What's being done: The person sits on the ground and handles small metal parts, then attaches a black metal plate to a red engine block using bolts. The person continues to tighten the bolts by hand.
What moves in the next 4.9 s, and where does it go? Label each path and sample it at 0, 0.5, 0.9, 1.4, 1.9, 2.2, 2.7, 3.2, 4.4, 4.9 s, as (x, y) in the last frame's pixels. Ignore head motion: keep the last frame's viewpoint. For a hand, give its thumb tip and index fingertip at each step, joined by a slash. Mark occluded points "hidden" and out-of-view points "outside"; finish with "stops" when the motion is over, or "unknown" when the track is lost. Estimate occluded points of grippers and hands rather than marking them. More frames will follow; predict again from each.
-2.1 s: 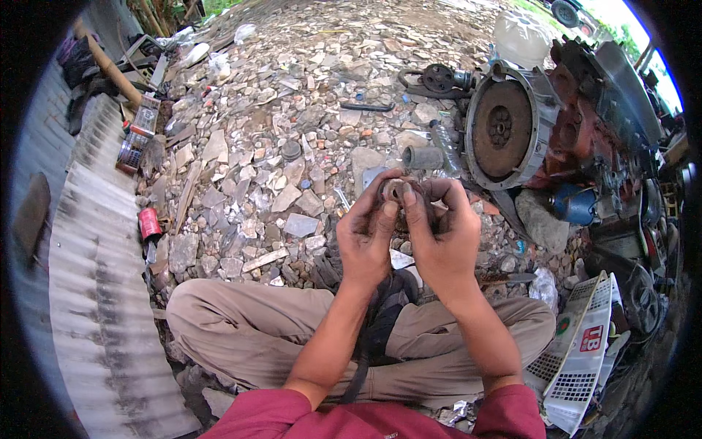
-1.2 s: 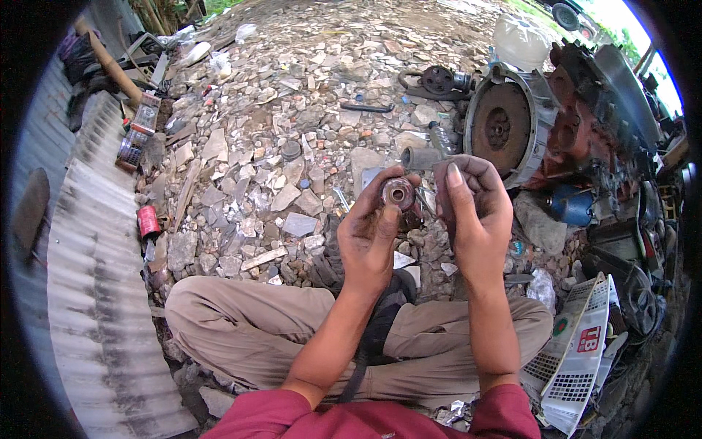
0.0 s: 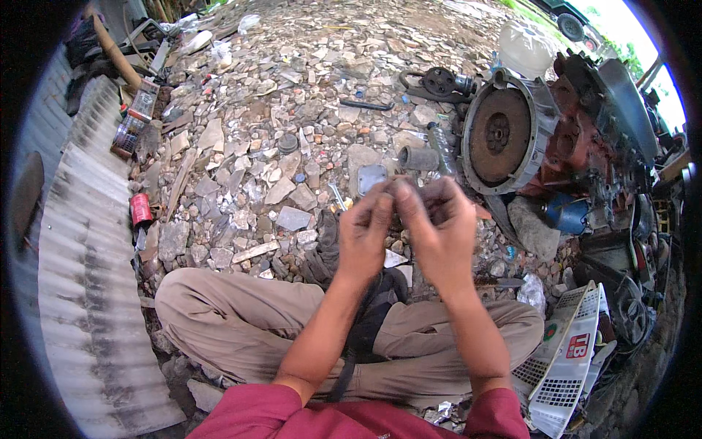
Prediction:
round metal bushing: (392, 192) (389, 193) (387, 199) (400, 194) (387, 183) (389, 183) (387, 192) (404, 201) hidden (372, 183)
folded strip of sandpaper: (399, 198) (398, 197) (395, 193) (452, 186) (423, 189) (409, 198) (400, 213) (415, 191) (388, 206) (445, 209)
left hand: (388, 198)/(400, 183) (379, 193)/(399, 183) (374, 190)/(399, 185) (380, 191)/(408, 172) (378, 193)/(381, 159) (378, 194)/(382, 159) (382, 200)/(391, 175) (402, 205)/(405, 190) (374, 188)/(404, 185) (335, 175)/(383, 166)
right hand: (402, 190)/(416, 206) (401, 191)/(413, 206) (400, 183)/(408, 195) (460, 153)/(452, 170) (435, 170)/(431, 173) (416, 180)/(417, 182) (405, 187)/(409, 193) (419, 175)/(423, 185) (398, 189)/(407, 198) (457, 172)/(455, 176)

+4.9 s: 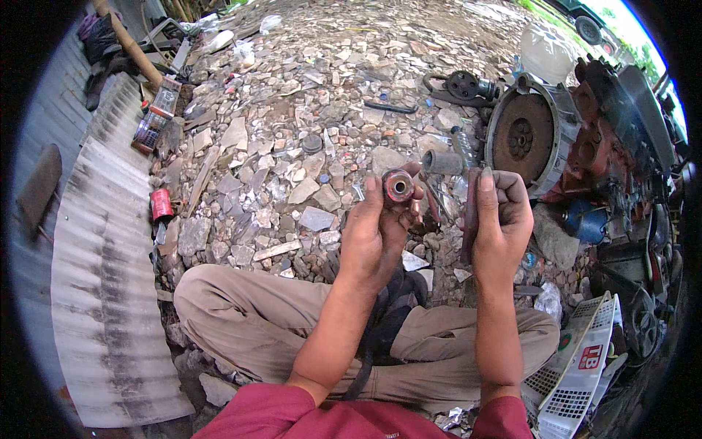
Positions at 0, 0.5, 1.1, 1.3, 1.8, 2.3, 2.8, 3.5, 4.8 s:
round metal bushing: (399, 187) (401, 187) (426, 195) (421, 194) (426, 188) (414, 189) (413, 187) (413, 186) (364, 223)
folded strip of sandpaper: (471, 214) (439, 214) (436, 201) (430, 203) (457, 209) (434, 208) (430, 209) (429, 207) (385, 251)
left hand: (364, 177)/(411, 170) (371, 178)/(413, 167) (418, 199)/(420, 179) (417, 197)/(425, 181) (408, 189)/(420, 169) (409, 195)/(413, 174) (409, 195)/(412, 177) (407, 191)/(410, 175) (355, 218)/(360, 218)
right hand: (483, 178)/(481, 182) (446, 192)/(452, 189) (442, 183)/(443, 190) (440, 183)/(441, 193) (465, 171)/(463, 178) (422, 193)/(436, 202) (420, 192)/(432, 201) (418, 189)/(431, 198) (385, 239)/(393, 235)

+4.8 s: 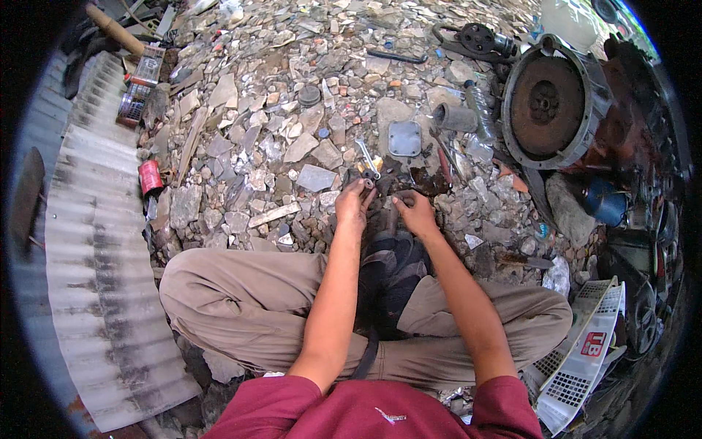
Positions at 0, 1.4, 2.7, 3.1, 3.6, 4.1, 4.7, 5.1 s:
round metal bushing: (369, 183) (374, 130) (380, 135) (358, 138) (388, 184) hidden hidden hidden
red-rimmed round metal bushing: hidden (413, 123) (432, 133) (432, 133) (418, 139) (355, 138) (366, 185) (368, 191)
folded strip of sandpaper: (392, 214) hidden hidden hidden hidden hidden (383, 187) (382, 178)
left hand: (359, 178)/(363, 177) (356, 132)/(369, 126) (344, 130)/(371, 118) (335, 127)/(355, 117) (371, 131)/(398, 125) (344, 136)/(356, 139) (360, 183)/(363, 187) (366, 187)/(372, 183)
right hand: (392, 201)/(399, 196) (430, 124)/(414, 111) (421, 164)/(454, 110) (457, 131)/(438, 119) (405, 161)/(451, 107) (427, 148)/(440, 126) (387, 193)/(398, 190) (389, 190)/(396, 187)

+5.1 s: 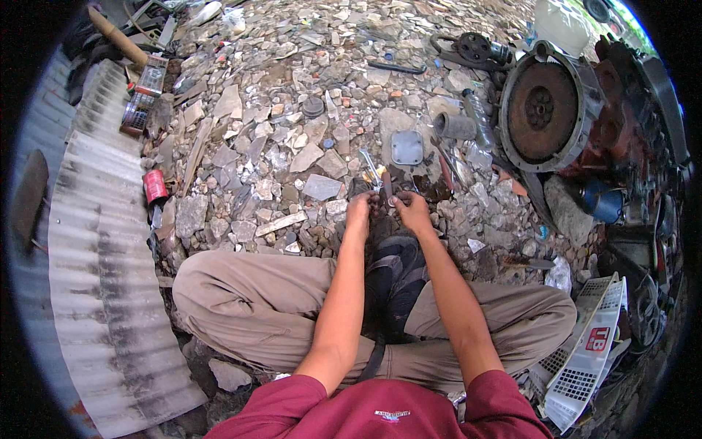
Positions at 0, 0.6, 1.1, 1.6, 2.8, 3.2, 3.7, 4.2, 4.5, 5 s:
black metal cover plate: (407, 147) (407, 147) (407, 147) (407, 147) (429, 132) (357, 188) stops
handful of small dark bolts: hidden hidden (421, 179) (421, 179) (421, 179) (421, 179) (421, 179) (421, 179) (431, 148) (433, 157)
left hand: (371, 195)/(376, 191) (367, 194)/(368, 187) (359, 190)/(359, 181) (361, 186)/(363, 178) (364, 169)/(372, 166) (345, 186)/(350, 183) (347, 185)/(354, 183) stops
right hand: (393, 198)/(400, 194) (393, 193)/(394, 188) (395, 200)/(402, 193) (406, 177)/(420, 171) (446, 134)/(424, 134) (400, 177)/(404, 179) (428, 174)/(436, 168) (442, 160)/(440, 159) (424, 166)/(438, 160) (445, 164)/(439, 161)

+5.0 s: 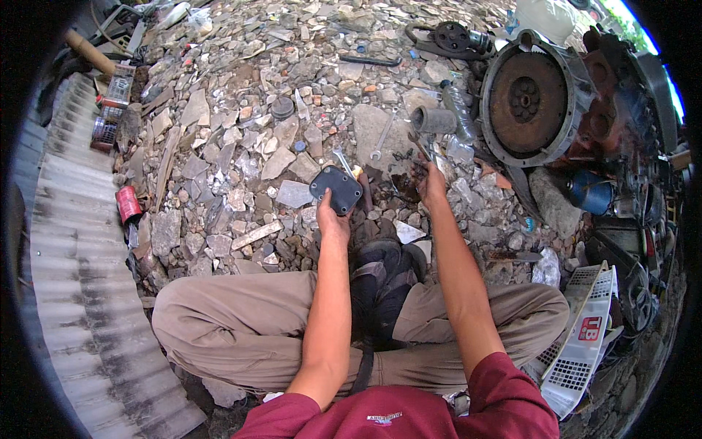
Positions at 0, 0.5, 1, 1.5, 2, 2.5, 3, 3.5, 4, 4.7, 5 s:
black metal cover plate: (336, 190) (336, 190) (340, 188) (335, 183) (354, 163) (442, 140) (455, 168) (494, 200) (572, 223) (617, 240) (653, 228)
handful of small dark bolts: (418, 169) (405, 154) (429, 179) (439, 220) hidden (557, 436) hidden hidden hidden hidden hidden
left hand: (327, 188)/(331, 185) (326, 188)/(331, 185) (331, 185)/(336, 182) (329, 178)/(333, 172) (335, 160)/(349, 149) (413, 137)/(437, 122) (443, 155)/(453, 151) (482, 172)/(489, 177) (552, 202)/(573, 203) (614, 220)/(617, 225) (649, 230)/(648, 231)
right hand: (425, 159)/(420, 156) (404, 158)/(412, 150) (429, 159)/(420, 153) (422, 161)/(419, 153) (441, 137)/(426, 135) (510, 128)/(501, 123) (529, 174)/(524, 173) (554, 188)/(545, 188) (578, 227)/(572, 227) (629, 260)/(617, 250) (670, 219)/(658, 230)

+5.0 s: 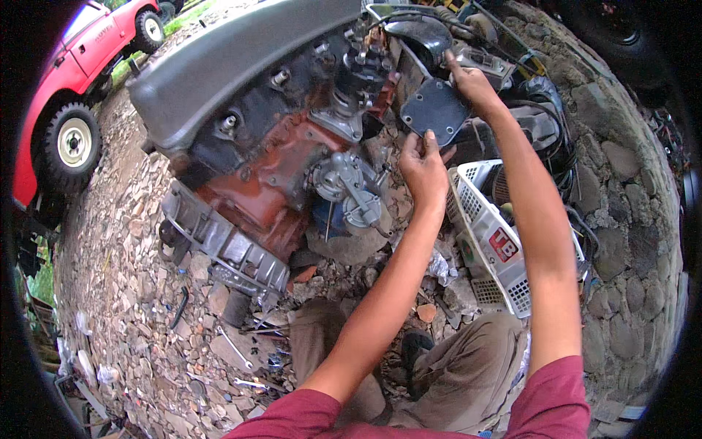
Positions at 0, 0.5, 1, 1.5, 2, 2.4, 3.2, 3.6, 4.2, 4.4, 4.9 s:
black metal cover plate: (435, 112) (427, 97) (386, 113) (367, 118) (377, 118) (374, 114) (347, 113) (344, 114) stops
handful of small dark bolts: hidden (476, 82) (415, 116) (385, 120) (420, 119) (395, 120) (361, 117) (361, 121) (359, 116) (364, 112) (370, 109)
left hand: (430, 134)/(433, 131) (424, 123)/(419, 117) (377, 133)/(372, 131) (365, 136)/(355, 134) (374, 128)/(368, 129) (367, 129)/(362, 127) (343, 123)/(339, 132) (335, 116)/(330, 130) (332, 114)/(330, 129) stops
right hand: (446, 55)/(450, 82) (474, 64)/(466, 67) (415, 109)/(410, 113) (388, 109)/(381, 116) (421, 108)/(419, 116) (394, 113)/(390, 121) (362, 110)/(358, 120) (362, 111)/(357, 120) (361, 108)/(356, 115) (365, 104)/(362, 111) (368, 105)/(367, 107)

